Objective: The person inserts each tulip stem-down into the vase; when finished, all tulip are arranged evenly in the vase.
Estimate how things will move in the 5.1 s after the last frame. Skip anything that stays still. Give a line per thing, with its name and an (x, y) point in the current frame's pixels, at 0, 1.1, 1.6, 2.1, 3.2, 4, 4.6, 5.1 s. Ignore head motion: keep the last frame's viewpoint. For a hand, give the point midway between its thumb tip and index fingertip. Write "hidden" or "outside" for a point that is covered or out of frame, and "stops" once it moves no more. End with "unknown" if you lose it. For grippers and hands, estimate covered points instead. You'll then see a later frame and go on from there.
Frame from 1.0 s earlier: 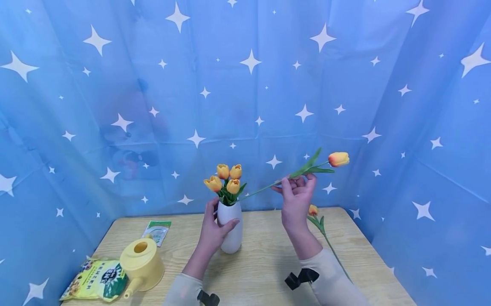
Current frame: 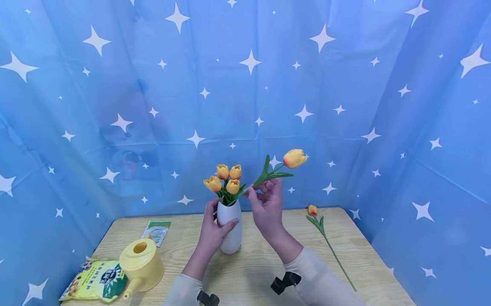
yellow-orange tulip with green stem: (272, 173) (240, 182) (232, 181) (231, 184) (228, 187) (227, 192) stops
right hand: (260, 183) (233, 200) (230, 200) (229, 199) (229, 199) (229, 201) (232, 202) (247, 208)

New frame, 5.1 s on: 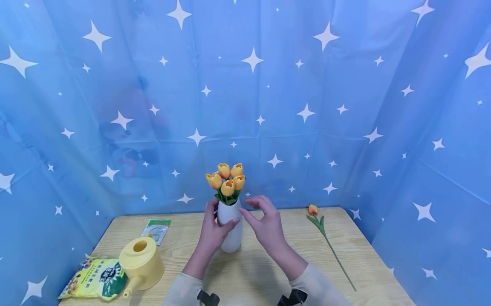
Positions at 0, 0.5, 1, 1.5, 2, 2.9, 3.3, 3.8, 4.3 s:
yellow-orange tulip with green stem: (321, 227) (321, 227) (321, 227) (321, 227) (321, 227) (320, 227) (319, 227) (316, 227) (311, 224)
right hand: (248, 208) (289, 215) (323, 223) (333, 233) (332, 236) (332, 240) (332, 241) (333, 242) (329, 238)

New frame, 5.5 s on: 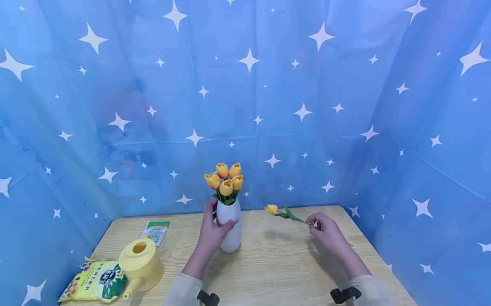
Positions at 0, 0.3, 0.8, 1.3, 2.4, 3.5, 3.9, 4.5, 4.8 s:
yellow-orange tulip with green stem: (291, 216) (295, 223) (320, 216) (320, 212) (320, 183) (316, 166) (301, 161) (279, 155) (263, 160)
right hand: (315, 226) (314, 224) (307, 220) (306, 216) (303, 192) (293, 175) (282, 174) (263, 174) (253, 180)

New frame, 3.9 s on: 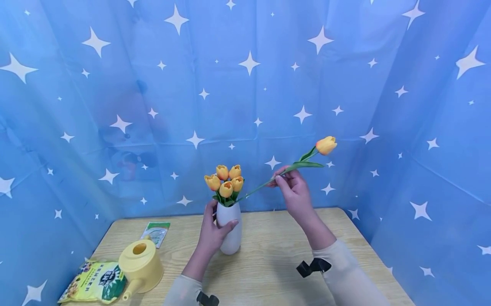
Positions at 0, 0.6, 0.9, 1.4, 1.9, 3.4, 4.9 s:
yellow-orange tulip with green stem: (301, 163) (278, 157) (263, 162) (253, 172) (253, 175) (243, 186) (239, 193)
right hand: (281, 176) (263, 176) (253, 182) (243, 194) (244, 190) (240, 197) (239, 196)

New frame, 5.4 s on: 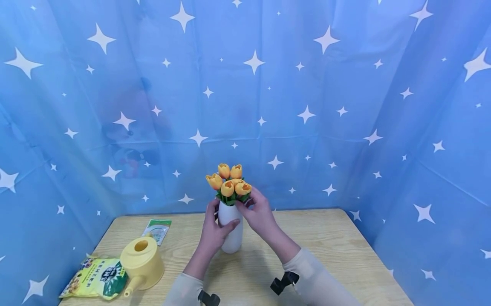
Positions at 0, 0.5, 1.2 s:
right hand: (240, 195) (243, 196) (257, 205)

